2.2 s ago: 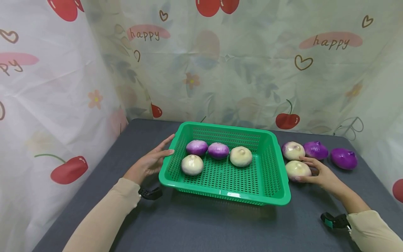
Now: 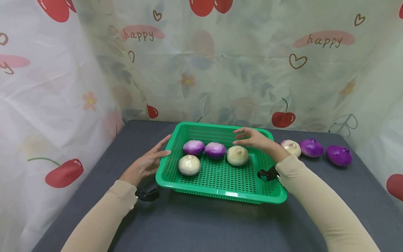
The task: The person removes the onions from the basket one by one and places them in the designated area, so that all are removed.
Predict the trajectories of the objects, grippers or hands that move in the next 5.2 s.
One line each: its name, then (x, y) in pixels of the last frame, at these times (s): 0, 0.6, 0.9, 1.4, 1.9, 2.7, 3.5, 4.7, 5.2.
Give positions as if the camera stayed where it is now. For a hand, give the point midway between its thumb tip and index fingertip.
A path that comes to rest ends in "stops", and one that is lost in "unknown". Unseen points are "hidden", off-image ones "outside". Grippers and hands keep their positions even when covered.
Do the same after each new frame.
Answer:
white onion with purple tinge: (237, 155) (237, 155) (237, 155) (236, 150) (241, 130) (309, 122) (330, 156) (317, 168) (317, 169)
right hand: (233, 138) (233, 152) (233, 155) (233, 149) (240, 129) (306, 121) (324, 151) (313, 163) (314, 163)

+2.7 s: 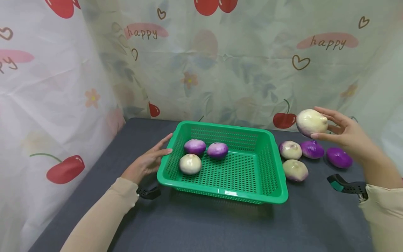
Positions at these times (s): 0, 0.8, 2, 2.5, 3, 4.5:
white onion with purple tinge: (312, 123) (332, 158) (319, 170) stops
right hand: (308, 122) (326, 153) (314, 165) (316, 164) (317, 156) (216, 144)

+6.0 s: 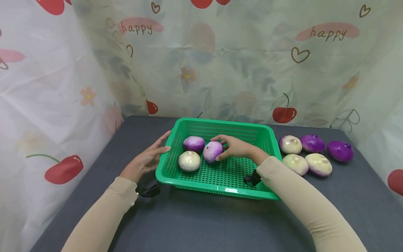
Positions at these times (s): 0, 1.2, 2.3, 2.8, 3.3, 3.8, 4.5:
purple onion: (213, 152) (258, 125) (341, 144) (354, 155) (348, 167) (345, 169) (345, 170)
right hand: (213, 149) (257, 122) (334, 140) (346, 148) (341, 161) stops

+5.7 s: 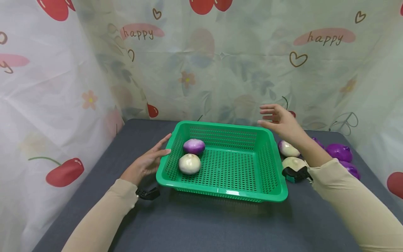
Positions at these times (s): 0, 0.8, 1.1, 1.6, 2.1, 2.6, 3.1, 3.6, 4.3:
white onion with purple tinge: (190, 164) (190, 164) (189, 164) (189, 166) (193, 158) (226, 125) (278, 117) (314, 139) (300, 184)
right hand: (257, 115) (192, 148) (189, 154) (185, 165) (190, 157) (222, 125) (271, 117) (306, 138) (294, 179)

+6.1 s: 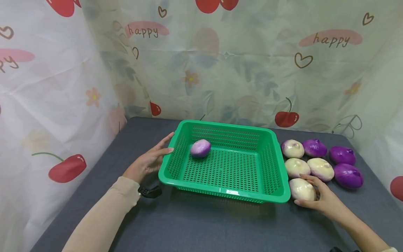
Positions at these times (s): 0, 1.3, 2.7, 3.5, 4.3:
purple onion: (200, 148) (200, 148) (205, 133) (281, 116) (344, 155)
right hand: (294, 184) (216, 129) (206, 130) (279, 115) (338, 150)

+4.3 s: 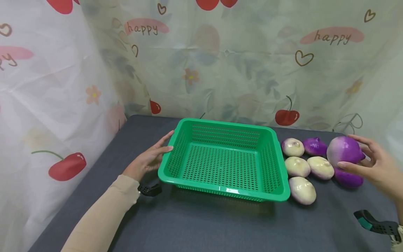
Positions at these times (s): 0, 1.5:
purple onion: (344, 153) (329, 192)
right hand: (338, 149) (320, 187)

